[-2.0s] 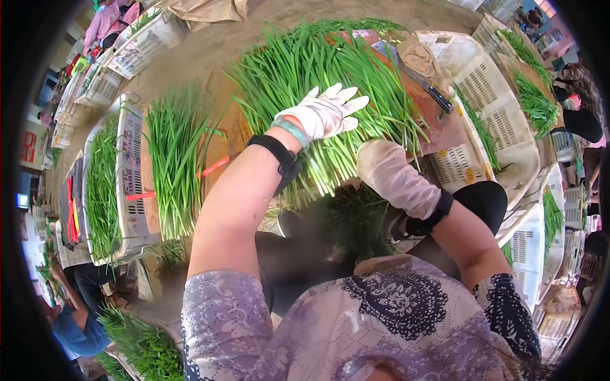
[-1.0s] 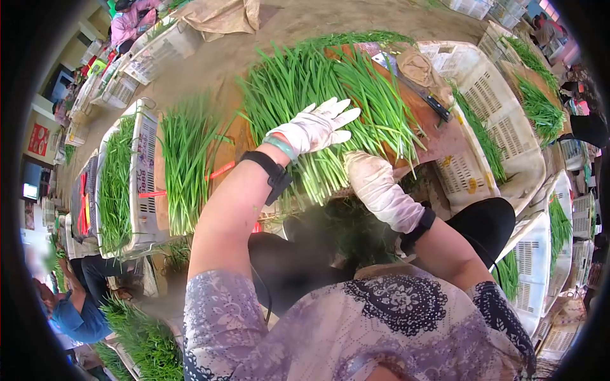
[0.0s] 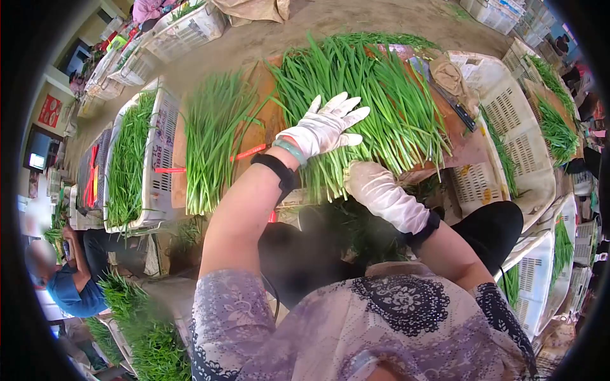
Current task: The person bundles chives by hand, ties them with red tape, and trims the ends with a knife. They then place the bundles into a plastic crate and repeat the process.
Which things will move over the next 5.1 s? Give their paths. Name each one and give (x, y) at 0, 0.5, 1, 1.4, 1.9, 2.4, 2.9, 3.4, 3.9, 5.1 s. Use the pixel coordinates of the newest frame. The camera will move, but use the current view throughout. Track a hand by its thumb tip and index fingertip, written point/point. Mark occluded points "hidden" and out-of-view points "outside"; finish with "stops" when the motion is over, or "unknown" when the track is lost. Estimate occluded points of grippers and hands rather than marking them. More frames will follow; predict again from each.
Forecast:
large bunch of green chives: (357, 107) (355, 116) (345, 108) (345, 110) (345, 112) (347, 109) (345, 109) (351, 104) (355, 107) (358, 91)
right hand: (348, 182)/(351, 179) (359, 202)/(366, 204) (354, 161)/(348, 150) (340, 178)/(341, 178) (354, 198)/(364, 199) (332, 168)/(333, 176) (447, 132)/(440, 117) (328, 136)/(356, 138) (320, 231)/(318, 230) (377, 164)/(378, 160)

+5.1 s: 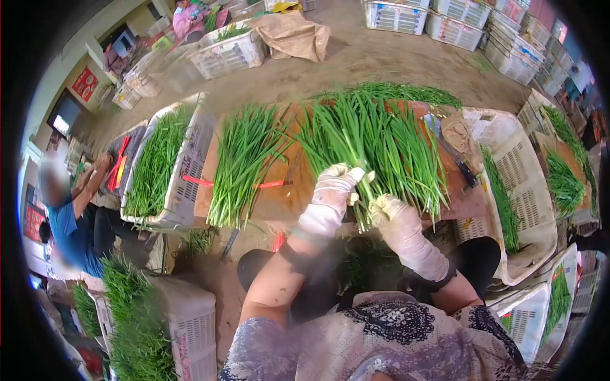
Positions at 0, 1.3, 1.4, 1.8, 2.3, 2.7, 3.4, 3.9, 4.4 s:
large bunch of green chives: (367, 148) (366, 141) (365, 141) (374, 145) (384, 146) (379, 147) (392, 145) (402, 143) (389, 153)
single chive stalk: hidden hidden hidden hidden hidden hidden (416, 215) (457, 105) (450, 94)
left hand: (360, 166)/(362, 162) (425, 206)/(432, 178) (425, 206)/(432, 179) (425, 205)/(435, 175) (416, 171)/(435, 171) (400, 173)/(421, 165) unknown
right hand: (374, 209)/(376, 206) (393, 114)/(392, 114) (393, 111)/(392, 114) (407, 94)/(401, 92) (435, 182)/(446, 159) (415, 197)/(415, 185) (417, 242)/(418, 242) (493, 144)/(487, 128) (452, 142)/(449, 140)

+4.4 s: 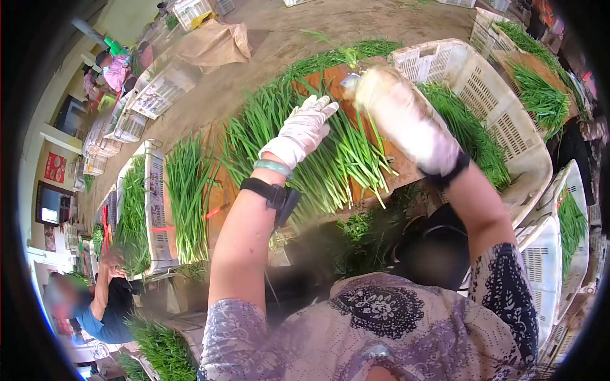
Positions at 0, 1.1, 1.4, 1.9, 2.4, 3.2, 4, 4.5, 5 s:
large bunch of green chives: (300, 143) (291, 147) (288, 145) (285, 147) (284, 150) (287, 153) (281, 143) (274, 151) (278, 156)
single chive stalk: hidden (376, 105) (372, 29) hidden hidden hidden hidden hidden hidden
single chive stalk: hidden hidden hidden hidden (357, 149) outside hidden hidden hidden
left hand: (326, 129)/(337, 105) (333, 163)/(345, 149) (332, 164)/(345, 147) (330, 165)/(342, 149) (319, 160)/(326, 132) (380, 206)/(380, 191) (371, 186)/(371, 151) (261, 160)/(251, 138) (270, 151)/(263, 146)
right hand: (362, 105)/(358, 103) (391, 124)/(397, 121) (374, 73)/(373, 77) (370, 184)/(370, 178) (373, 184)/(373, 177) outside (333, 71)/(336, 71) (357, 78)/(351, 70) (273, 157)/(283, 133)

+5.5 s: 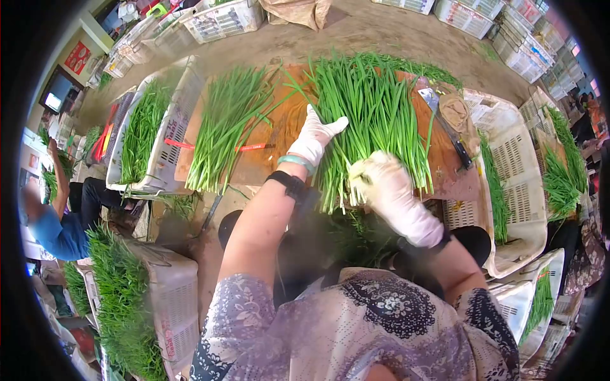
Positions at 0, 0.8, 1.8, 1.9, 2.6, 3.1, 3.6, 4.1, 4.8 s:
large bunch of green chives: (364, 126) (360, 128) (364, 129) (363, 128) (364, 128) (376, 130) (382, 125) (406, 127) (390, 125)
crumpled brown cloth: (454, 111) (454, 111) (454, 111) (454, 111) (454, 111) (454, 111) (454, 111) (454, 111) (463, 122)
left hand: (326, 109)/(322, 103) (358, 146)/(361, 114) unknown
right hand: (361, 175)/(363, 164) (397, 240)/(401, 239) (355, 203)/(352, 199) (356, 216)/(353, 214) (378, 194)/(372, 188) (412, 195)/(416, 191) (420, 164)/(420, 164) (475, 139)/(477, 129) (481, 135)/(477, 116)

